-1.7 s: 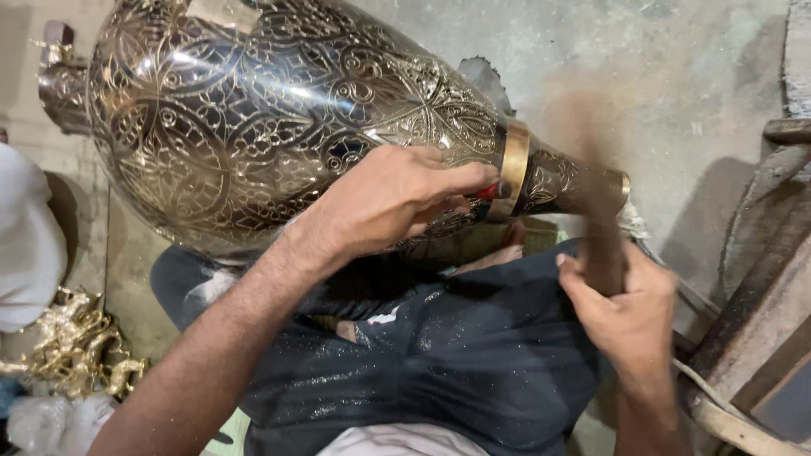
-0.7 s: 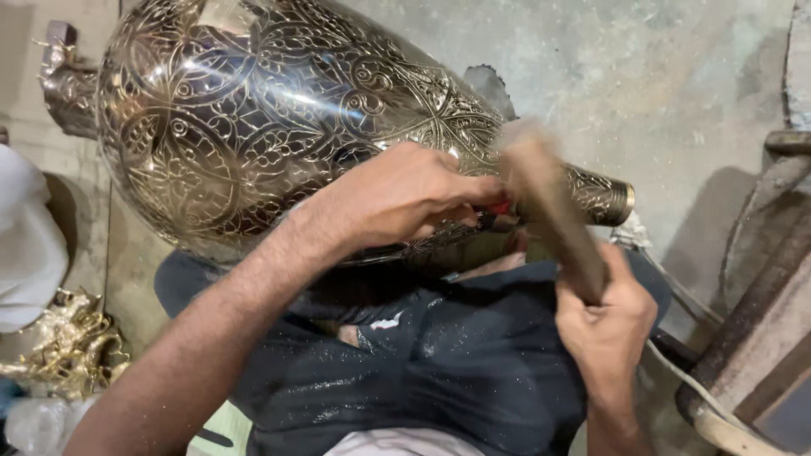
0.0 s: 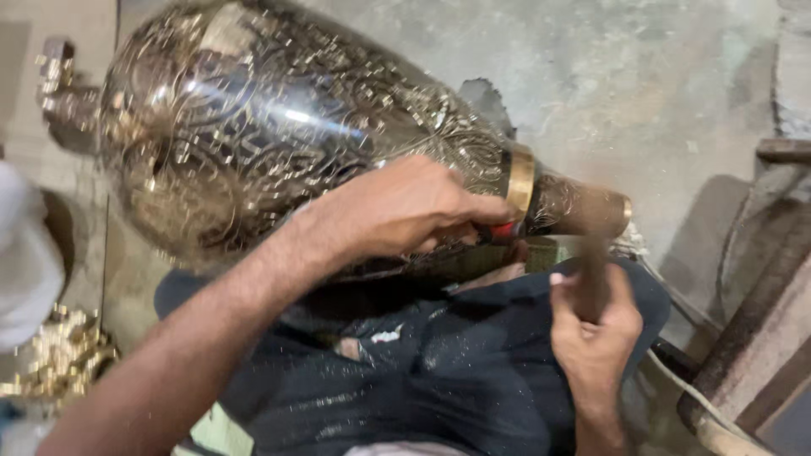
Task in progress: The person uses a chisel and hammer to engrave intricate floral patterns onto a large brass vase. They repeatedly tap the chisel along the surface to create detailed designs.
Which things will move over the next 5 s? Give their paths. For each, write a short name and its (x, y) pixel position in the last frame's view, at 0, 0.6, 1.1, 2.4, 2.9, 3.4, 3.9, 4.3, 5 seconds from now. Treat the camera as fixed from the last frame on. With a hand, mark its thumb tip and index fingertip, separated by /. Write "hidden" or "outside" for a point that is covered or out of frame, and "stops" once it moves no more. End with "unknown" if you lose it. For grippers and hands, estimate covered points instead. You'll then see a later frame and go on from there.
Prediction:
small chisel with red grip: (501, 231) (499, 241) (500, 249) (486, 254) (503, 225) (500, 211) (501, 215) (506, 219) (505, 226)
wooden mallet stick: (593, 241) (547, 254) (585, 278) (537, 265) (564, 255) (545, 239) (555, 230) (557, 223) (582, 241)
left hand: (470, 219)/(511, 210) (477, 227)/(517, 222) (478, 254)/(509, 242) (448, 245)/(481, 243) (477, 237)/(509, 215) (471, 218)/(508, 199) (460, 219)/(497, 212) (477, 223)/(506, 212) (477, 233)/(501, 219)
right hand: (560, 277)/(576, 284) (532, 290)/(554, 290) (532, 293)/(556, 295) (526, 311)/(541, 304) (546, 334)/(575, 297) (558, 325)/(586, 281) (589, 316)/(613, 289) (584, 309)/(616, 283) (573, 308)/(595, 297)

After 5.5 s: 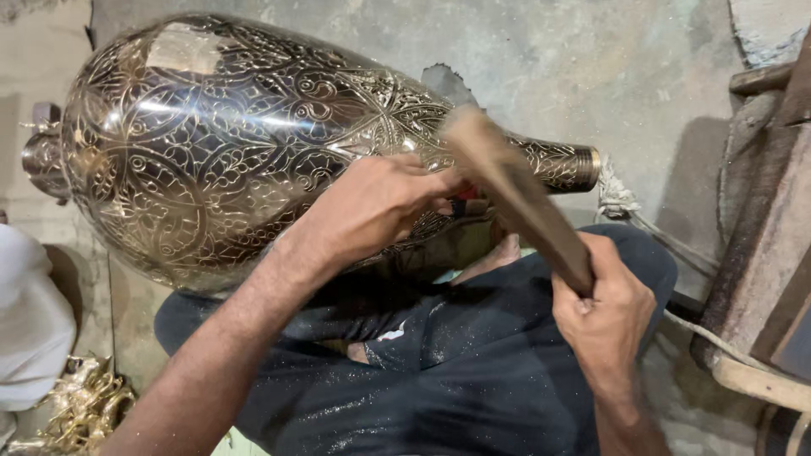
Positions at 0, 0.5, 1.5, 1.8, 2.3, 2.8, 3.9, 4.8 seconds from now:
small chisel with red grip: (464, 193) (465, 194) (484, 208) (482, 205) (479, 204) (480, 204) (479, 212) (494, 184)
wooden mallet stick: (520, 200) (539, 211) (513, 225) (582, 240) (642, 248) (688, 283) (521, 240) (526, 203)
left hand: (429, 182)/(471, 173) (446, 202)/(468, 185) (449, 199)/(484, 194) (440, 196)/(488, 191) (452, 193)/(489, 189) (454, 204)/(477, 199) (448, 192)/(483, 205) (460, 186)/(496, 168)
right hand: (563, 260)/(577, 239) (552, 265)/(568, 247) (502, 302)/(528, 272) (516, 302)/(530, 294) (519, 295)/(533, 298) (526, 293)/(551, 296) (508, 301)/(522, 298) (522, 283)/(542, 259)

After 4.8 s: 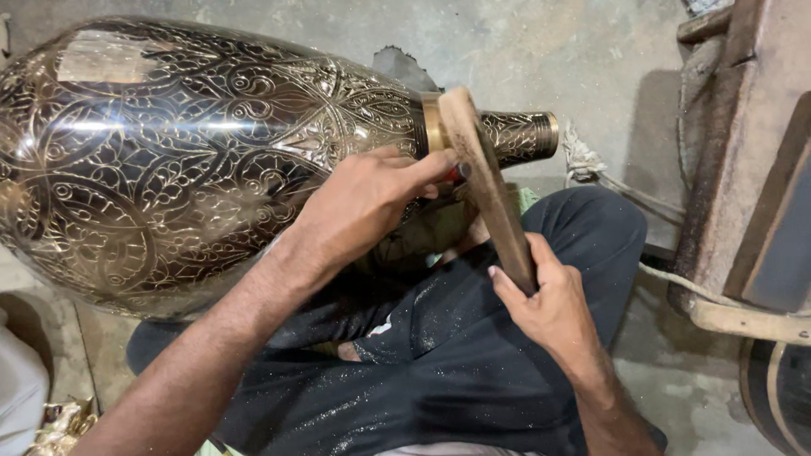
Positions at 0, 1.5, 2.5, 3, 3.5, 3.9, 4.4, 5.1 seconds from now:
wooden mallet stick: (489, 190) (609, 183) (572, 210) (506, 210) (550, 215) (590, 195) (562, 196) (609, 197)
left hand: (417, 181)/(450, 158) (429, 178)/(452, 168) (423, 182)/(458, 167) (426, 175)/(457, 165) (427, 197)/(453, 172) stops
right hand: (495, 270)/(513, 244) (509, 268)/(526, 263) (512, 281)/(525, 274) (507, 278)/(520, 273) (502, 275)/(514, 269) (503, 277)/(515, 272) (508, 269)/(523, 259) (497, 270)/(510, 260)

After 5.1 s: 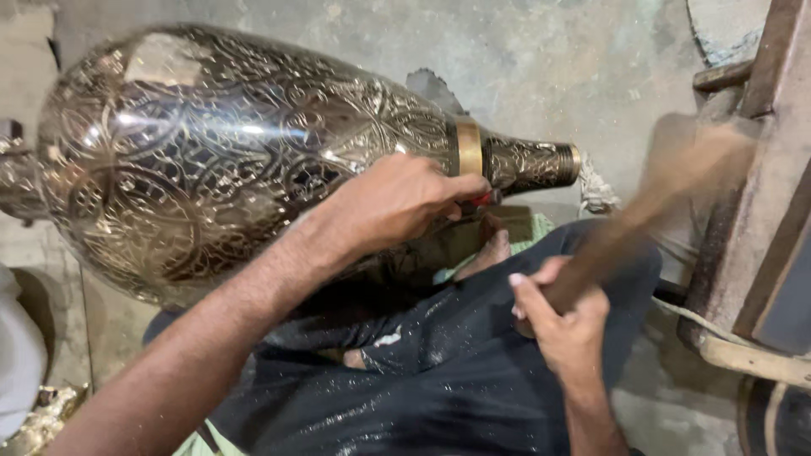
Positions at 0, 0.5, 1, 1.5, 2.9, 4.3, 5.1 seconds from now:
large engraved brass vase: (247, 162) (247, 162) (247, 162) (247, 162) (247, 162) (252, 208) (265, 199)
small chisel with red grip: (482, 199) (479, 200) (475, 201) (479, 196) (476, 211) hidden outside
wooden mallet stick: (636, 222) (567, 215) (631, 218) (679, 234) (538, 254) (412, 398) (463, 397)
left hand: (460, 207)/(486, 187) (460, 212)/(481, 188) (462, 208)/(476, 192) (455, 202)/(476, 190) (436, 203)/(478, 201) outside/(10, 209) outside
right hand: (520, 284)/(534, 275) (525, 277)/(544, 276) (519, 277)/(540, 276) (519, 285)/(537, 285) (514, 312)/(533, 318) (598, 175)/(614, 155) (517, 410)/(508, 398)

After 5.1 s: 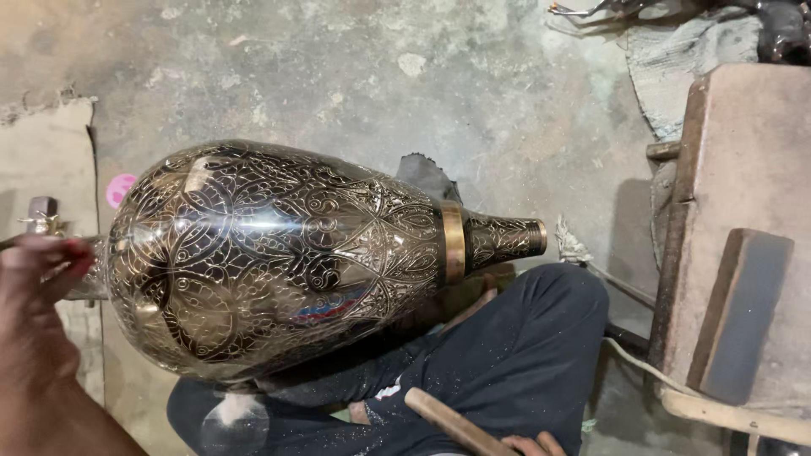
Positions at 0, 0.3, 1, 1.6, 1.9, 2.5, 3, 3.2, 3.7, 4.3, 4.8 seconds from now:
small chisel with red grip: (79, 267) (267, 223) (436, 211) (439, 206) (438, 207) (441, 211) (446, 213) (446, 214) (452, 218) (455, 217) (460, 227)
wooden mallet stick: (463, 427) (490, 389) (499, 271) (483, 238) (502, 219) (489, 222) (531, 195) (512, 212) (537, 203) (523, 242) (578, 204)
left hand: (31, 253)/(31, 242) (269, 225)/(257, 192) (433, 229)/(441, 204) (436, 223)/(435, 203) (435, 224)/(435, 202) (439, 230)/(441, 211) (440, 233)/(446, 209) (443, 232)/(451, 203) (441, 238)/(451, 214) (445, 238)/(462, 209) (446, 247)/(468, 216)
right hand: (512, 439)/(504, 427) (540, 415)/(525, 401) (516, 315)/(518, 293) (527, 285)/(523, 257) (528, 271)/(524, 251) (521, 272)/(517, 249) (506, 262)/(511, 254) (511, 266)/(509, 251) (513, 263)/(522, 257) (521, 281)/(520, 266) (518, 265)/(528, 258)

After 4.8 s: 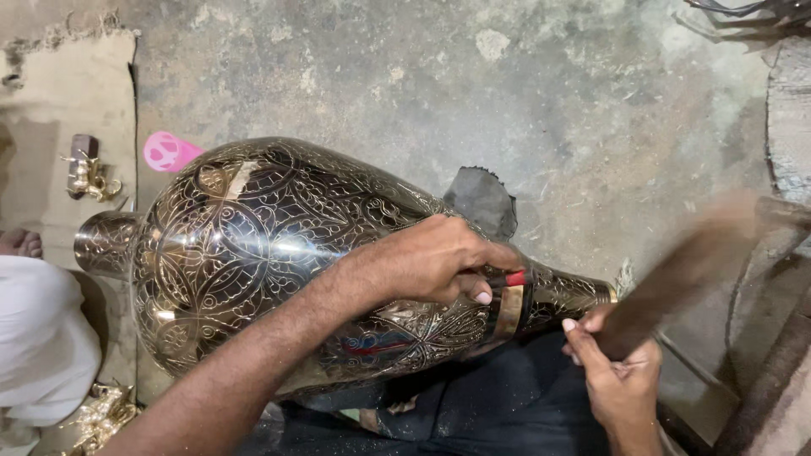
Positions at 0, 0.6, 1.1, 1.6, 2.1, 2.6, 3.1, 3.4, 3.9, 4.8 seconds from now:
small chisel with red grip: (512, 279) (509, 283) (509, 284) (507, 290) (504, 286) (511, 271) (503, 266) (501, 266) (506, 270) (512, 280)
wooden mallet stick: (678, 276) (710, 289) (674, 314) (552, 307) (578, 322) (671, 304) (594, 273) (564, 275) (594, 272) (565, 283)
left hand: (490, 303)/(525, 263) (488, 304)/(519, 272) (481, 303)/(506, 280) (482, 306)/(512, 283) (486, 303)/(517, 280) (506, 288)/(526, 264) (482, 276)/(502, 249) (487, 276)/(498, 256) (485, 281)/(504, 259) (499, 300)/(519, 264)
right hand: (575, 322)/(588, 315) (578, 329)/(599, 322) (556, 335)/(564, 340) (551, 337)/(562, 329) (553, 341)/(566, 336) (588, 361)/(613, 338) (590, 369)/(611, 316) (601, 349)/(608, 324) (593, 341)/(601, 327) (593, 345)/(596, 320)

